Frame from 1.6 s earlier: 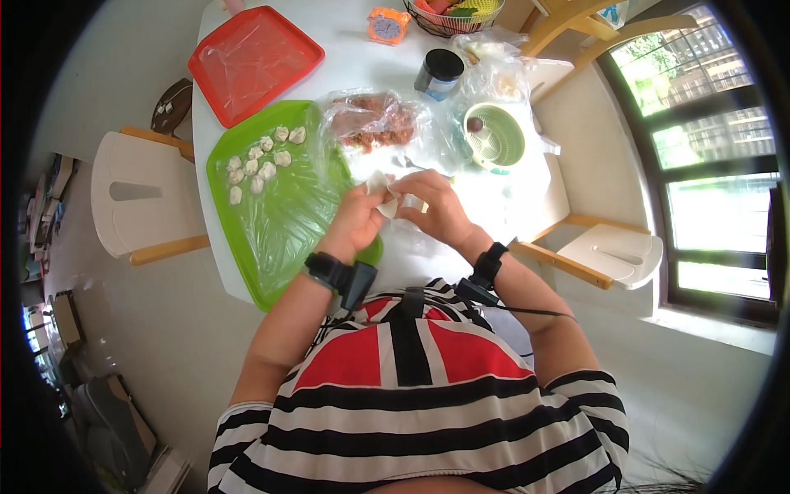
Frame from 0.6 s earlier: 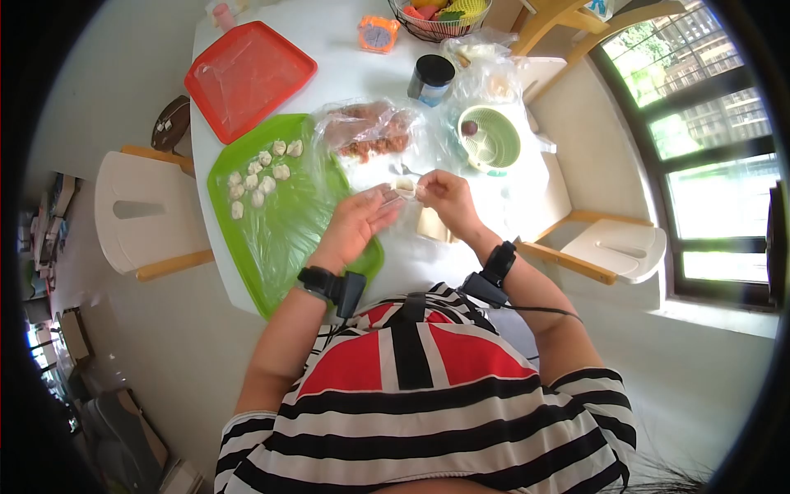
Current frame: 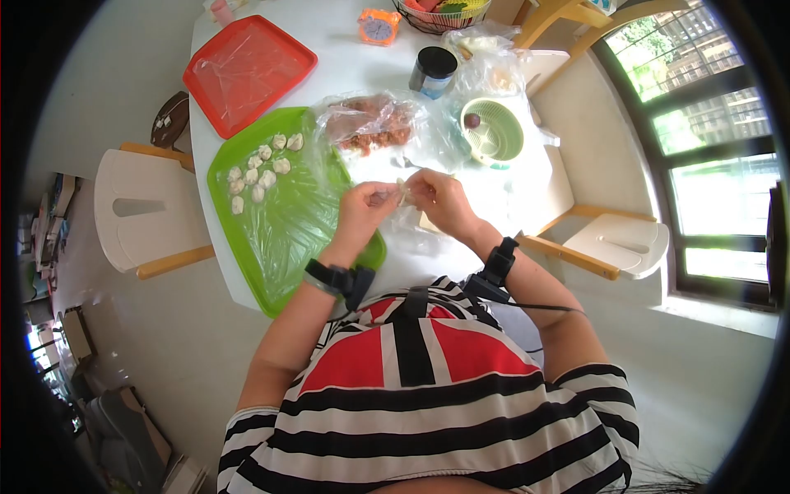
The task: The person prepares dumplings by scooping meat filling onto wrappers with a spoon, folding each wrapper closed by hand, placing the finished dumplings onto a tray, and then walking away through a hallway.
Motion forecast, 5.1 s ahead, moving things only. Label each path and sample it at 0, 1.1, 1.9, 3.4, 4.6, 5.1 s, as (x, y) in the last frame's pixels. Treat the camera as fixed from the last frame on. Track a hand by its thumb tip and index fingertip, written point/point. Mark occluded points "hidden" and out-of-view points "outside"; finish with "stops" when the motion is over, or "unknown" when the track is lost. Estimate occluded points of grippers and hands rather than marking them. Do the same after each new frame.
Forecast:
white dumpling: (402, 193) (398, 182) (388, 199) (290, 226) (281, 229) (276, 239)
left hand: (399, 195)/(398, 187) (395, 178)/(403, 173) (389, 197)/(391, 187) (295, 222)/(284, 209) (284, 229)/(286, 216) (271, 233)/(278, 226)
right hand: (413, 193)/(413, 188) (408, 179)/(410, 178) (402, 200)/(404, 197) (304, 219)/(305, 218) (289, 221)/(294, 217) (291, 234)/(277, 228)

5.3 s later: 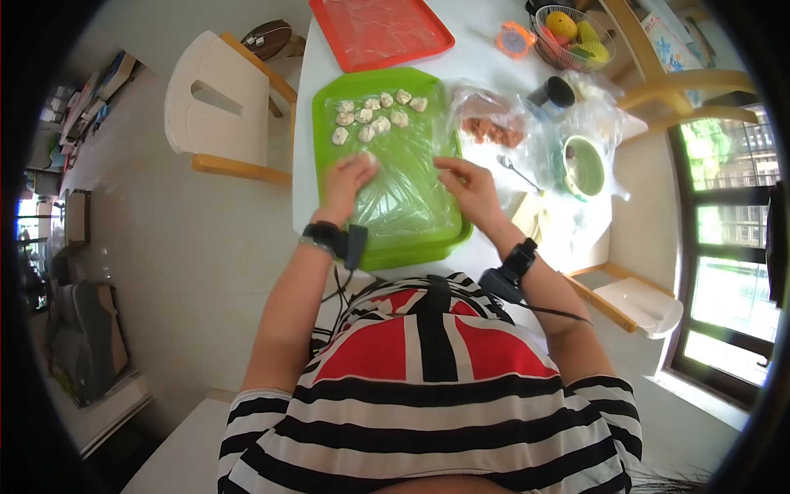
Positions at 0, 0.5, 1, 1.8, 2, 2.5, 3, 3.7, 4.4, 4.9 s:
white dumpling: (368, 159) (351, 140) stops
dumpling wrapper / dumpling: hidden (537, 216) (532, 216) (539, 205) (525, 202) (513, 192) (484, 169) (481, 167) (469, 167) (464, 169)
metal spoon: (518, 172) (518, 172) (518, 172) (518, 172) (518, 172) (518, 172) (520, 172) (537, 148) (525, 153) (522, 157)
left hand: (365, 154)/(370, 153) (350, 137)/(347, 127) (345, 141)/(344, 132) (523, 195)/(524, 190) (518, 197)/(520, 199) (508, 175)/(511, 182) (485, 156)/(489, 155) (476, 150)/(483, 150) (467, 155)/(473, 151) (457, 153)/(469, 152)
right hand: (444, 173)/(438, 159) (562, 209)/(563, 196) (544, 223)/(553, 216) (559, 199)/(557, 187) (548, 199)/(542, 188) (528, 202)/(530, 183) (533, 180)/(537, 177) (544, 162)/(545, 159) (527, 159)/(531, 159) (534, 168)/(536, 174)

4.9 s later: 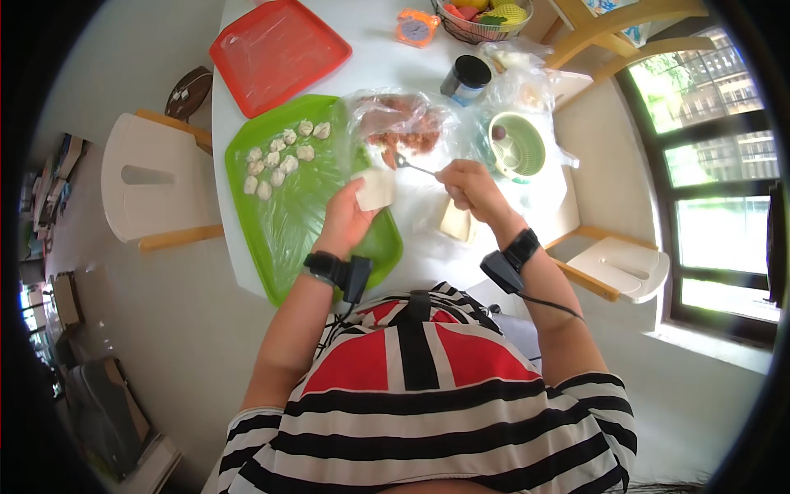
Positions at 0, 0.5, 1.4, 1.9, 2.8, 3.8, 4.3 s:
dumpling wrapper / dumpling: (374, 189) (382, 192) (408, 200) (408, 210) (419, 200) stops
metal spoon: (417, 168) (417, 183) (452, 183) stops
left hand: (360, 176)/(375, 170) (364, 177)/(382, 174) (398, 190)/(411, 185) (409, 199)/(417, 193) (404, 194)/(416, 184) (407, 199)/(416, 191) (417, 204)/(424, 196)
right hand: (443, 172)/(447, 177) (445, 192)/(452, 191) (423, 215)/(416, 181) (421, 210)/(415, 204) (432, 197)/(432, 193) (427, 201)/(425, 192) (432, 204)/(432, 198)

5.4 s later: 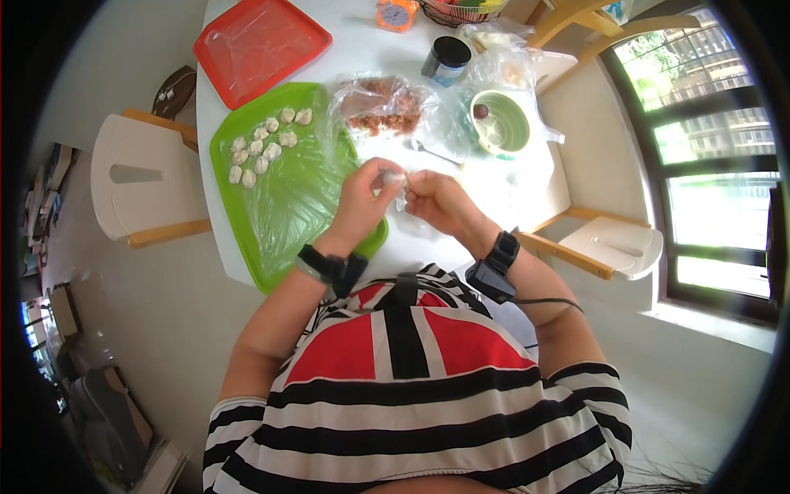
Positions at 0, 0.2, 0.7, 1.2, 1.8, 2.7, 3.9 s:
dumpling wrapper / dumpling: (397, 180) (394, 179) (395, 176) (379, 172) (390, 178) (287, 163) (259, 189)
left hand: (399, 181)/(399, 169) (395, 179)/(394, 168) (400, 178)/(398, 164) (384, 169)/(376, 156) (389, 175)/(390, 161) (290, 163)/(288, 154) (214, 204)/(215, 198)
right hand: (411, 174)/(411, 177) (411, 175)/(412, 178) (414, 176)/(415, 172) (403, 171)/(404, 176) (402, 176)/(408, 178) (469, 162)/(469, 159) (442, 203)/(445, 194)

